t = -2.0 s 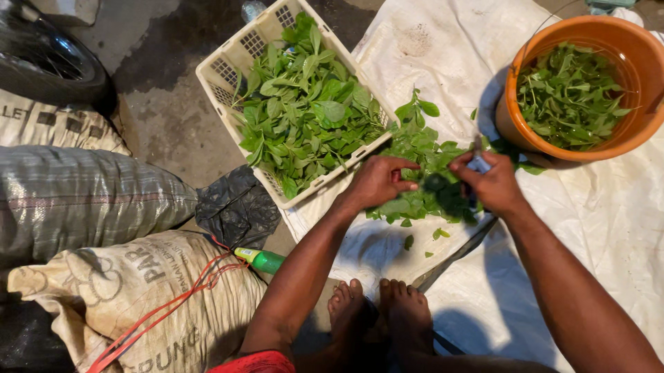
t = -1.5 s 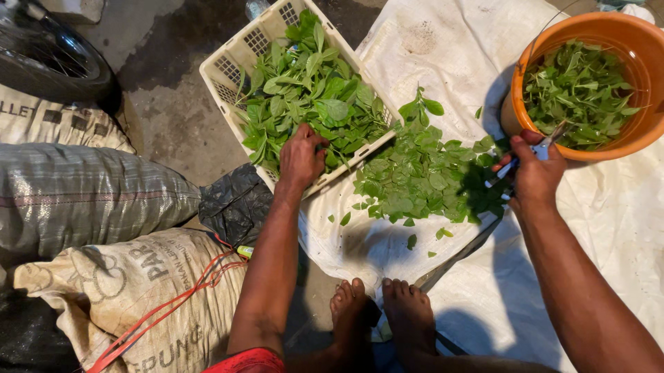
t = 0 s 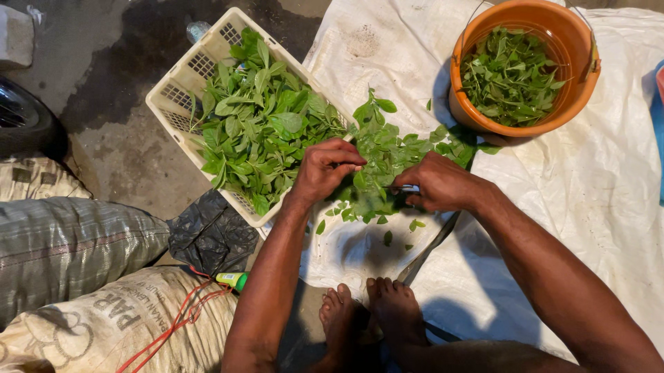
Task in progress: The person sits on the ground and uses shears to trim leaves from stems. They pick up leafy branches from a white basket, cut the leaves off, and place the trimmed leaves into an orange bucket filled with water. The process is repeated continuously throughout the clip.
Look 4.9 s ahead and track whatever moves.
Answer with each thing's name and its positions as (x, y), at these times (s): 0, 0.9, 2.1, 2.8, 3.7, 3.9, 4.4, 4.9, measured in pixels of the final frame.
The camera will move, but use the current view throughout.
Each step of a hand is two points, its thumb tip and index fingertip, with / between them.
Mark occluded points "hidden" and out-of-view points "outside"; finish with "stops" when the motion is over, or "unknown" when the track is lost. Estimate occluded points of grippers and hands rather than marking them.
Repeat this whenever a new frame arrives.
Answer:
blue-handled shears: (409, 189) (400, 173) (414, 161) (492, 127) (454, 138) (449, 140) (419, 153) (399, 175)
leafy green sprig: hidden hidden hidden hidden hidden hidden (294, 148) (376, 152)
left hand: (356, 168)/(362, 160) (367, 167)/(369, 159) (374, 173)/(371, 163) (272, 160)/(268, 152) (279, 169)/(266, 165) (272, 160)/(264, 163) (286, 158)/(284, 152) (359, 161)/(360, 154)
right hand: (409, 205)/(393, 192) (392, 186)/(392, 172) (390, 165)/(394, 165) (471, 113)/(483, 114) (431, 130)/(438, 127) (426, 133)/(432, 129) (400, 162)/(404, 156) (388, 190)/(393, 173)

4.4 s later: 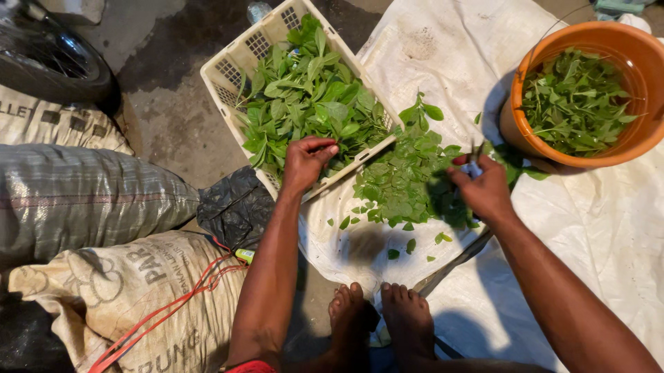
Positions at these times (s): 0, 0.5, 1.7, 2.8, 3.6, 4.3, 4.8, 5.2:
blue-handled shears: (473, 166) (452, 185) (455, 182) (507, 161) (466, 174) stops
leafy green sprig: (344, 140) (432, 158) (431, 177) hidden hidden hidden hidden hidden
leafy green sprig: hidden hidden hidden hidden (424, 165) (442, 158) stops
left hand: (335, 149)/(334, 142) (413, 163)/(415, 157) (421, 180)/(425, 178) (313, 129)/(307, 130) (414, 148)/(421, 150) (427, 159)/(432, 147) (422, 162)/(432, 150) (430, 166)/(434, 164)
right hand: (451, 172)/(456, 166) (437, 198)/(444, 182) (448, 193)/(455, 177) (483, 153)/(485, 149) (445, 169)/(446, 162) (455, 189)/(458, 174) (451, 193)/(460, 187) (449, 189)/(461, 176)

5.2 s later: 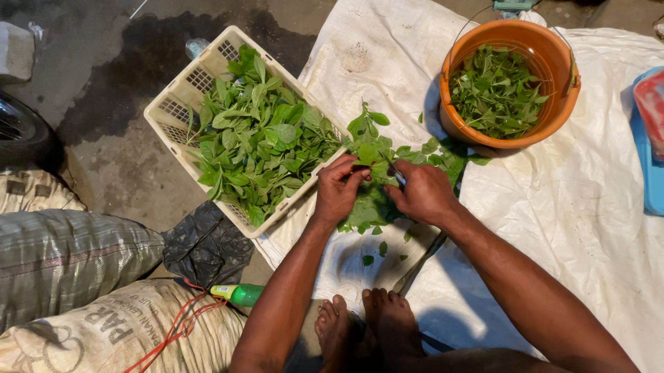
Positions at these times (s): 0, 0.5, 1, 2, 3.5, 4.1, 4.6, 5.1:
blue-handled shears: (398, 177) (402, 179) (405, 178) (466, 140) (398, 177) (391, 178) (396, 186) (400, 192)
leafy green sprig: hidden hidden hidden hidden (352, 149) (362, 170) (370, 172) (363, 153)
left hand: (366, 171)/(370, 169) (367, 174)/(373, 166) (370, 181)/(380, 178) (301, 167)/(308, 157) (335, 150)/(338, 147) (348, 156)/(354, 151) (356, 164)/(363, 157) (343, 158)/(345, 152)
right hand: (387, 190)/(397, 176) (395, 195)/(399, 177) (401, 192)/(398, 173) (450, 127)/(453, 127) (382, 184)/(380, 176) (393, 186)/(393, 173) (389, 196)/(387, 186) (390, 207)/(388, 196)

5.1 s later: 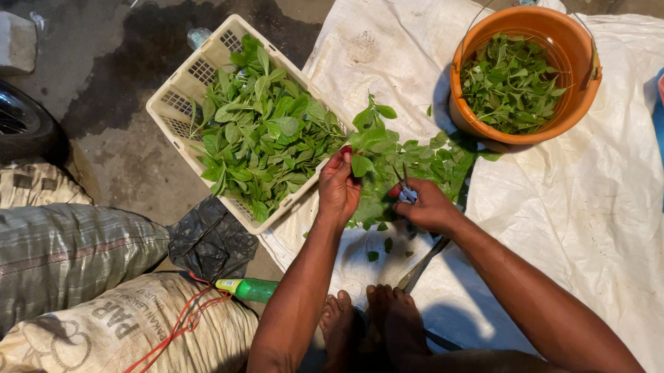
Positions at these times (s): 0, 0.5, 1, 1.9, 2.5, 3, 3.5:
blue-handled shears: (407, 193) (392, 190) (398, 185) (405, 177) (410, 181) stops
leafy green sprig: (368, 151) (374, 159) (377, 154) (380, 167) (383, 162) (385, 165) (386, 171)
left hand: (348, 157)/(350, 150) (353, 160)/(354, 152) (353, 156)/(352, 148) (361, 164)/(366, 156) (359, 163)/(364, 162) (371, 173)/(375, 167) (372, 173)/(377, 174)
right hand: (396, 208)/(394, 197) (378, 206)/(377, 194) (386, 199)/(392, 184) (396, 191)/(400, 176) (404, 190)/(406, 176) (405, 186)/(411, 179) (411, 189)/(412, 180)

